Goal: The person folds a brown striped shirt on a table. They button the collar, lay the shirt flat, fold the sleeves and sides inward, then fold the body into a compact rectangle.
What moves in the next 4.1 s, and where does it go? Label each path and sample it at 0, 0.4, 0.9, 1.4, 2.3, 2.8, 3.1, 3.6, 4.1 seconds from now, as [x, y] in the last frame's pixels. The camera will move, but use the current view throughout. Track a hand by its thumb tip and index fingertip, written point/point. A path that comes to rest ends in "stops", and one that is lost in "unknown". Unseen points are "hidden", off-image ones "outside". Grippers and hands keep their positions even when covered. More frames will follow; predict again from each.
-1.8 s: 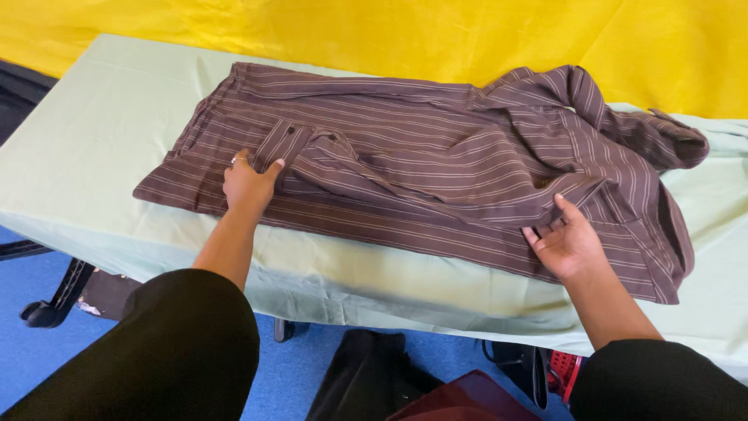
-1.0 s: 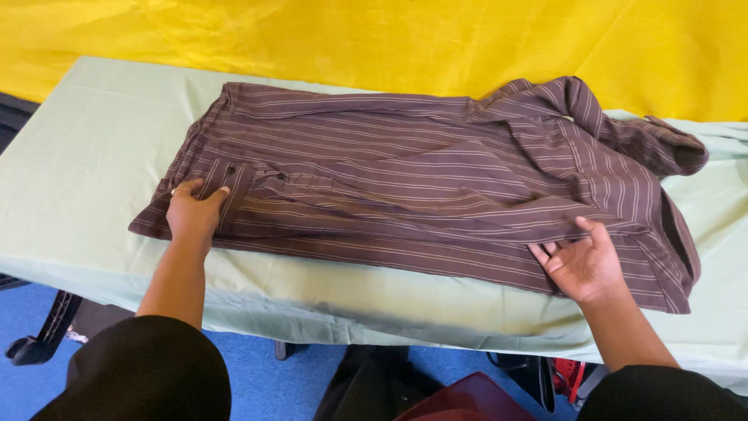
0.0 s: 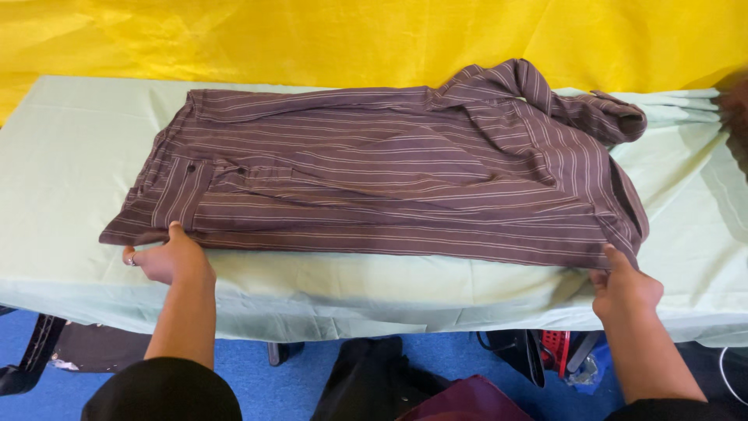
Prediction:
brown striped shirt: [386, 175] [381, 172] [385, 176] [389, 203] [398, 203] [398, 203] [400, 204] [392, 186] [395, 202]
left hand: [177, 228]/[133, 248] [199, 196]/[162, 216] [167, 194]/[100, 214] [182, 253]/[89, 234] [231, 221]/[207, 206] [235, 161]/[210, 140] [227, 144]/[218, 120] [191, 93]/[188, 87] [201, 145]/[198, 135]
right hand: [606, 247]/[621, 254] [606, 232]/[623, 236] [640, 223]/[665, 225] [622, 273]/[661, 292] [478, 232]/[492, 211] [492, 154]/[494, 129] [492, 120]/[488, 88] [514, 44]/[515, 41] [527, 117]/[518, 95]

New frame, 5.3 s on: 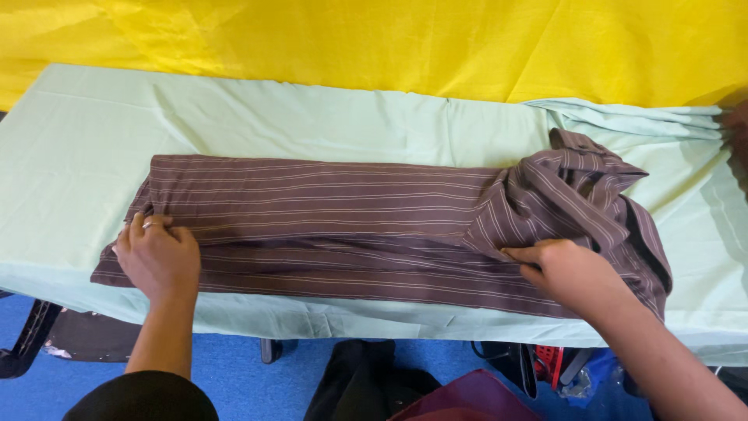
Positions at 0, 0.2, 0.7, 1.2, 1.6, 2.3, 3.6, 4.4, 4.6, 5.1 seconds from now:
brown striped shirt: [392, 232] [390, 236] [395, 239] [396, 249] [403, 241] [390, 216] [415, 213] [402, 221] [397, 220] [404, 224]
left hand: [175, 228]/[168, 224] [243, 202]/[229, 183] [272, 200]/[251, 179] [325, 195]/[311, 173] [329, 183]/[319, 169] [446, 216]/[440, 196] [236, 152]/[254, 133] [212, 186]/[175, 174] [213, 202]/[159, 193] [171, 153]/[160, 152]
right hand: [520, 270]/[500, 247] [510, 270]/[493, 252] [515, 250]/[516, 251] [600, 184]/[615, 156] [730, 129]/[734, 116] [731, 303]/outside [550, 225]/[541, 212] [541, 159]/[548, 141] [527, 162]/[524, 131] [585, 175]/[580, 177]

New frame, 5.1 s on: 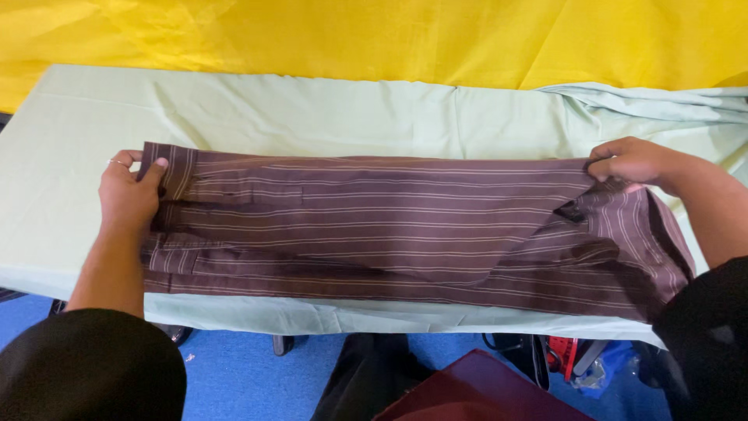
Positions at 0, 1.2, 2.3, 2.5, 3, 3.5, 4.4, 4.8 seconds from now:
left hand: [163, 164]/[153, 163] [199, 181]/[182, 187] [173, 188]/[174, 190] [250, 221]/[234, 196] [311, 237]/[293, 205] [320, 230]/[299, 199] [329, 239]/[309, 209] [329, 251]/[313, 219]
right hand: [596, 174]/[590, 176] [612, 159]/[617, 171] [471, 235]/[483, 201] [476, 244]/[489, 209] [459, 251]/[478, 210] [449, 274]/[454, 236] [463, 279]/[465, 244] [489, 259]/[498, 255]

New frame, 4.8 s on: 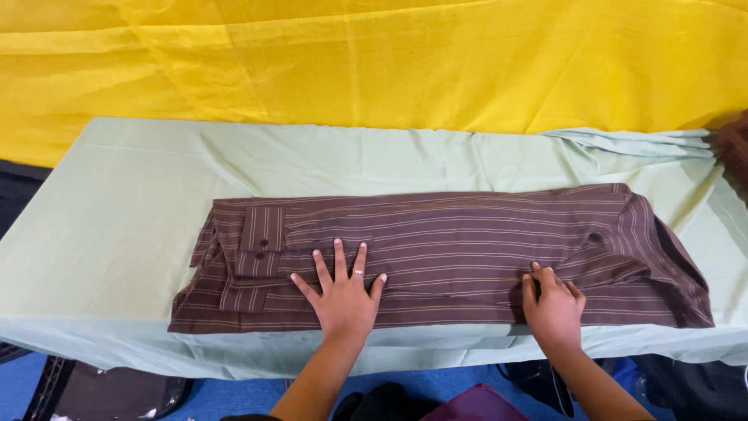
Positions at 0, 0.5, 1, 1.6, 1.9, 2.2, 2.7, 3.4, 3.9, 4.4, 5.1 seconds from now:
brown striped shirt: [444, 260] [444, 260] [444, 260] [404, 250] [412, 245] [428, 247] [440, 253] [440, 253] [440, 253] [440, 253] [435, 263]
left hand: [381, 275]/[362, 246] [387, 259]/[381, 225] [398, 260]/[388, 225] [497, 295]/[499, 255] [495, 292]/[496, 255] [496, 291]/[498, 255] [494, 284]/[497, 258] [496, 286]/[498, 257] [427, 261]/[424, 232] [239, 238]/[198, 224] [204, 256]/[167, 272]
right hand: [526, 277]/[531, 274] [487, 229]/[492, 204] [558, 235]/[568, 221] [613, 255]/[606, 259] [611, 252]/[614, 262] [613, 255]/[628, 269] [547, 228]/[552, 199] [546, 228]/[554, 203] [457, 248]/[457, 217] [425, 281]/[422, 254] [434, 281]/[432, 256]

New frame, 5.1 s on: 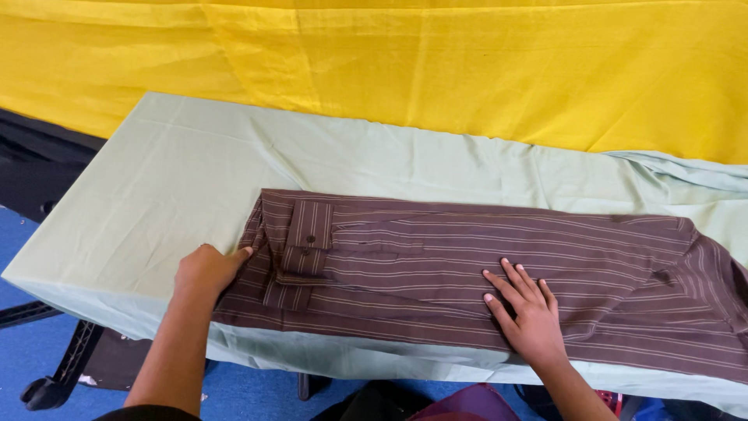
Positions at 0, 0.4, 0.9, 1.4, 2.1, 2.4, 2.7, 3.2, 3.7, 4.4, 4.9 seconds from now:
brown striped shirt: [485, 278] [493, 276] [491, 277] [492, 278] [496, 276] [507, 279] [542, 284] [546, 279] [551, 283] stops
left hand: [252, 251]/[214, 263] [235, 254]/[234, 238] [251, 247]/[239, 246] [245, 248]/[235, 245] [311, 239]/[269, 238] [308, 232]/[288, 221] [363, 209]/[339, 190] [460, 256]/[430, 219] [435, 226]/[420, 206] [480, 249]/[467, 209] [483, 301]/[465, 256]
right hand: [488, 299]/[487, 273] [486, 292]/[482, 267] [486, 293]/[480, 268] [486, 294]/[481, 269] [485, 294]/[480, 269] [489, 293]/[482, 266] [504, 292]/[496, 269] [515, 314]/[504, 292] [513, 327]/[505, 304] [506, 344]/[499, 320] [489, 349]/[485, 329]

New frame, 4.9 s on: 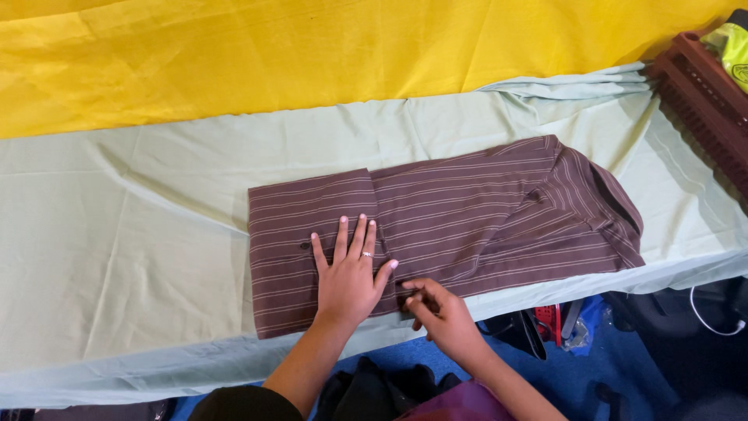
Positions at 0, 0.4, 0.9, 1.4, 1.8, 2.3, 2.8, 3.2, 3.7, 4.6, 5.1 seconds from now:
brown striped shirt: [438, 232] [444, 230] [444, 232] [452, 233] [494, 228] [536, 215] [536, 215] [517, 206] [518, 209] [518, 215] [522, 219]
left hand: [394, 261]/[372, 221] [316, 236]/[286, 212] [254, 227]/[241, 243] [261, 246]/[244, 261] [325, 193]/[300, 200] [505, 193]/[488, 192] [484, 211]/[478, 211] [448, 229]/[421, 193] [432, 178]/[406, 149] [478, 250]/[460, 203] [472, 266]/[459, 217]
right hand: [409, 304]/[406, 287] [384, 317]/[386, 294] [382, 297]/[380, 291] [424, 300]/[414, 294] [460, 300]/[443, 296] [521, 215]/[492, 214] [507, 203]/[497, 205] [483, 180]/[484, 193] [503, 182]/[495, 185] [501, 196]/[503, 201] [498, 199]/[523, 198]

